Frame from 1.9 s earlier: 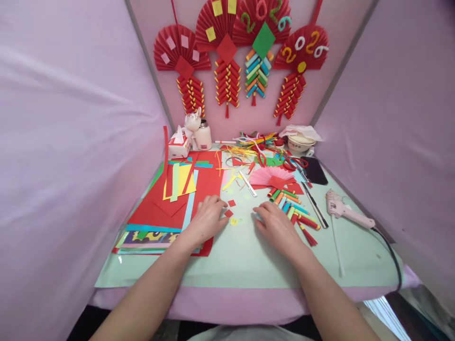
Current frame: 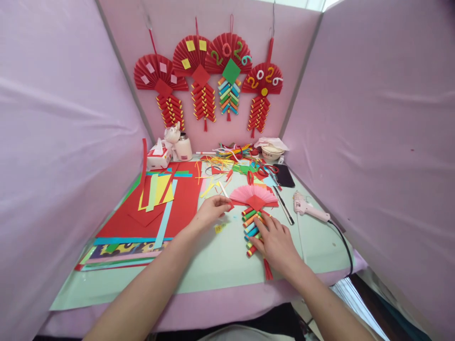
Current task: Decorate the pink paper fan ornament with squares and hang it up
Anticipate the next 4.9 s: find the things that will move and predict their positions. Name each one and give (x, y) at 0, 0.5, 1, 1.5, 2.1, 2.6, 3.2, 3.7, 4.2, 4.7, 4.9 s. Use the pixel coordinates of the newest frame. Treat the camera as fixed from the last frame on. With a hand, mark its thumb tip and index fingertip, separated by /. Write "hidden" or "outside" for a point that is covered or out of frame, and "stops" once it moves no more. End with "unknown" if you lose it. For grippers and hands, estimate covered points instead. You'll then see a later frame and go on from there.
pink hot glue gun: (306, 208) (306, 208) (303, 204) (320, 196) (275, 223) (259, 224) stops
left hand: (234, 206)/(231, 203) (234, 207)/(231, 199) (229, 201)/(223, 195) (229, 201)/(224, 196) (234, 208)/(233, 201) stops
right hand: (252, 237)/(255, 219) (264, 209)/(260, 206) (314, 214)/(308, 206) (312, 206)/(310, 202) (268, 230)/(266, 246) (255, 232)/(259, 252) stops

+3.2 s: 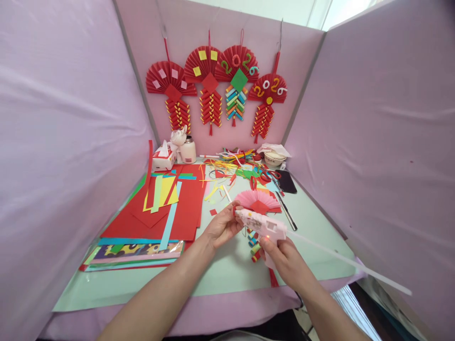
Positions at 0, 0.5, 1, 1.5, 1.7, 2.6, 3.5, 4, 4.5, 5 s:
pink hot glue gun: (265, 228) (265, 228) (264, 228) (265, 228) (265, 228) (266, 227) (313, 224) (312, 215) stops
small red paper square: (237, 209) (237, 210) (237, 209) (237, 209) (237, 209) (237, 209) (239, 207) (240, 207) (248, 200) (247, 195)
left hand: (238, 210)/(238, 204) (241, 211)/(238, 204) (241, 212)/(238, 205) (241, 213)/(238, 206) (241, 213)/(238, 206) (242, 214)/(238, 207) (238, 206)/(230, 207) (236, 207)/(229, 207) (243, 210)/(238, 207) (291, 257)/(281, 228)
right hand: (260, 237)/(263, 255) (260, 236)/(263, 254) (260, 235)/(264, 253) (260, 235)/(264, 253) (260, 236)/(264, 254) (261, 234)/(263, 250) (316, 230)/(316, 222) (254, 206)/(255, 209) (253, 197)/(254, 202) (251, 194)/(251, 195)

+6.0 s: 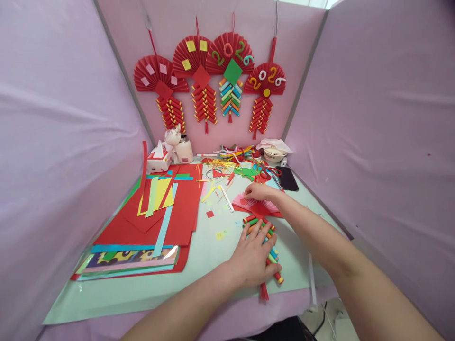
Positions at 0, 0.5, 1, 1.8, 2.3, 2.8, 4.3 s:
pink hot glue gun: (312, 220) (312, 220) (312, 220) (312, 220) (312, 220) (312, 220) (342, 228)
right hand: (246, 199)/(247, 200) (246, 198)/(246, 199) (245, 198)/(245, 198) (245, 197)/(246, 197) (246, 198)/(245, 202) (252, 200)/(251, 200) (341, 238)/(334, 229)

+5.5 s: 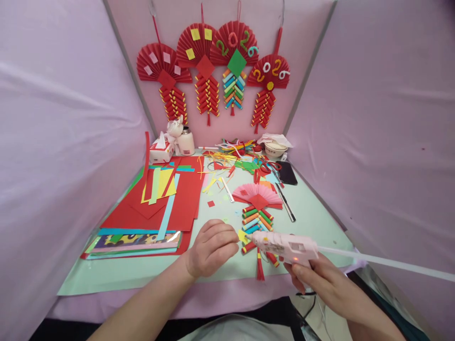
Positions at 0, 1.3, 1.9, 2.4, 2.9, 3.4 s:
pink hot glue gun: (291, 250) (286, 237) (316, 220) (323, 218) stops
small yellow paper square: (242, 235) (239, 233) (236, 198) (255, 204) (259, 195) (252, 187)
left hand: (230, 246)/(237, 251) (226, 243)/(233, 249) (234, 197)/(225, 196) (254, 203)/(247, 196) (252, 206)/(249, 199) (258, 229)/(259, 228)
right hand: (291, 263)/(302, 290) (287, 254)/(299, 273) (323, 227)/(323, 217) (266, 198)/(265, 201) (264, 191)/(265, 195) (256, 184)/(260, 187)

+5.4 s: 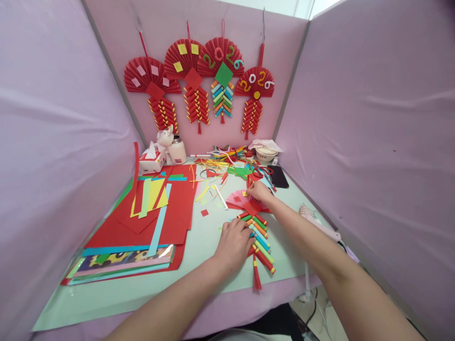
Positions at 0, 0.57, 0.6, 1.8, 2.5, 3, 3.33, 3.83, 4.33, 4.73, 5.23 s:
small light green paper square: hidden hidden hidden (220, 228) (220, 228) (220, 228) (220, 228) (219, 228) (224, 224) (248, 221) (245, 214)
left hand: (254, 237)/(253, 237) (254, 236)/(253, 238) (254, 236)/(253, 237) (254, 238)/(253, 239) (254, 238)/(253, 239) (254, 238)/(253, 238) (256, 252)/(254, 251) (266, 287)/(255, 286) (245, 248)/(247, 250) (246, 223)/(246, 225) (246, 215)/(243, 220)

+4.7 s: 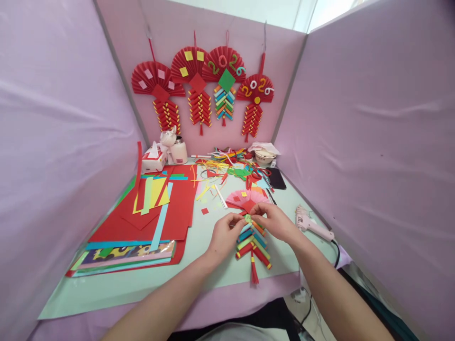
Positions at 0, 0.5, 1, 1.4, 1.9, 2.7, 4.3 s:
pink hot glue gun: (309, 223) (306, 221) (323, 216) (285, 231) (273, 237) (273, 238) (305, 224)
small light green paper square: (247, 218) (245, 211) (241, 212) (239, 216) (237, 223) (236, 224) (242, 211)
right hand: (252, 217)/(251, 218) (315, 230)/(313, 219) (316, 224)/(311, 218) (279, 244)/(277, 251) (270, 250)/(272, 267) (271, 252)/(274, 269) (309, 222)/(309, 215)

